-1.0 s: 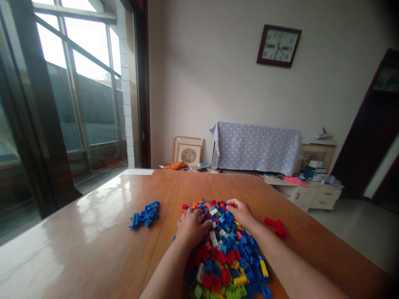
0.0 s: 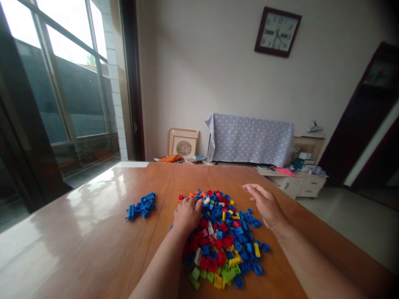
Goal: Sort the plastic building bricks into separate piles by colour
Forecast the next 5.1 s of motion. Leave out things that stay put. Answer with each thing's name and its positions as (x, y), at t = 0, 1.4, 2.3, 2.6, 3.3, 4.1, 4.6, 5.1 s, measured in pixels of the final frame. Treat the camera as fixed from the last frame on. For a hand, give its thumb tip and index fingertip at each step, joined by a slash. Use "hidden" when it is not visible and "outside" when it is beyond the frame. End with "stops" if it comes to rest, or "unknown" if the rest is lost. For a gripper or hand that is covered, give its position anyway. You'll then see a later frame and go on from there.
small blue brick: hidden hidden hidden (260, 218) (260, 218) (250, 220) (251, 219) hidden
right hand: (248, 188)/(243, 189) (241, 215)/(240, 214) (231, 201)/(234, 204) (213, 195)/(211, 194) (254, 225)/(254, 213) (246, 224)/(245, 220) (247, 223)/(247, 222) (222, 202)/(222, 202)

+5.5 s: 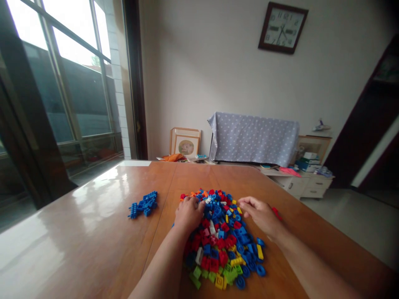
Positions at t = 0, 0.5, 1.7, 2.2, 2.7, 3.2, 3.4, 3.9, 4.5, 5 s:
pile of mixed-colour building bricks: (221, 238) (221, 237) (219, 239) (214, 235) (214, 234) (212, 234) (211, 235) (214, 227) (216, 228) (220, 228)
left hand: (204, 202)/(200, 205) (204, 201)/(200, 205) (205, 202)/(200, 204) (204, 202)/(200, 205) (202, 204)/(201, 204) (195, 193)/(197, 203) (190, 189)/(194, 198) (180, 188)/(184, 198) (189, 189)/(194, 198) (201, 194)/(200, 206)
right hand: (241, 204)/(238, 204) (248, 253)/(241, 228) (234, 282)/(229, 241) (219, 279)/(213, 236) (212, 225)/(207, 215) (210, 199)/(209, 193) (203, 220)/(200, 210) (180, 279)/(173, 262) (209, 213)/(205, 206) (224, 200)/(222, 192)

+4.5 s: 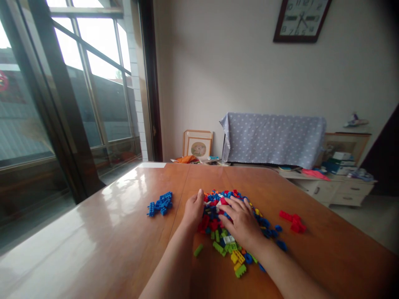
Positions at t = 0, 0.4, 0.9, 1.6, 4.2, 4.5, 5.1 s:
pile of mixed-colour building bricks: (231, 231) (235, 231) (241, 228) stops
left hand: (203, 190)/(208, 200) (215, 195)/(214, 207) (216, 196)/(216, 203) (217, 196)/(218, 201) (213, 196)/(213, 200) (214, 196)/(213, 200) (210, 194)/(210, 201)
right hand: (223, 216)/(219, 208) (239, 203)/(236, 195) unknown

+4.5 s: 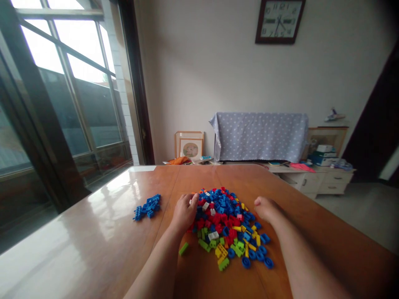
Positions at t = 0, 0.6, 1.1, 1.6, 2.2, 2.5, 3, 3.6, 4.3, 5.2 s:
small red brick: hidden hidden hidden hidden hidden (225, 217) (236, 201) (256, 207) hidden hidden
left hand: (198, 195)/(199, 200) (194, 194)/(196, 200) (185, 196)/(187, 201) (196, 201)/(199, 204) (198, 200)/(197, 198) (198, 200)/(197, 199) (198, 200)/(196, 198) (198, 200)/(196, 199) (198, 199)/(196, 199) (214, 214)/(217, 209)
right hand: (258, 209)/(255, 207) (255, 201)/(253, 200) (248, 197)/(245, 195) (228, 206)/(224, 202) (226, 211)/(223, 211) (224, 219)/(225, 218) (236, 203)/(240, 207) (255, 200)/(254, 199) (236, 203)/(234, 205) (219, 215)/(215, 209)

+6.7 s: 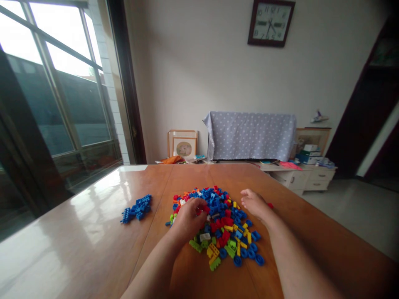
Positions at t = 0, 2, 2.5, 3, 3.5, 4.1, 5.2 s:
left hand: (203, 215)/(207, 207) (199, 205)/(199, 203) (208, 226)/(211, 223) (212, 228)/(215, 225) (212, 225)/(216, 221) (215, 220)/(215, 214) (219, 227)/(223, 225)
right hand: (243, 198)/(239, 193) (246, 194)/(245, 188) (228, 222)/(225, 219) (228, 219)/(227, 218) (238, 207)/(237, 208) (215, 211)/(215, 211) (227, 220)/(234, 220)

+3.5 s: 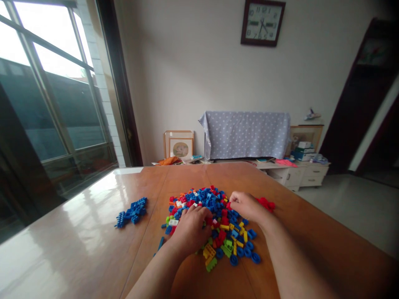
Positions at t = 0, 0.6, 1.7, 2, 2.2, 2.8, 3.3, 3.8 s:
left hand: (208, 226)/(212, 221) (210, 221)/(210, 214) (215, 227)/(219, 225) (215, 226)/(215, 229) (213, 222)/(215, 226) (212, 221)/(212, 224) (211, 220)/(214, 212) (215, 219)/(214, 200)
right hand: (234, 206)/(233, 208) (210, 211)/(211, 211) (223, 220)/(230, 220) (227, 218)/(229, 220) (238, 209)/(239, 211) (231, 220)/(240, 222) (221, 202)/(224, 207) (218, 212)/(217, 208)

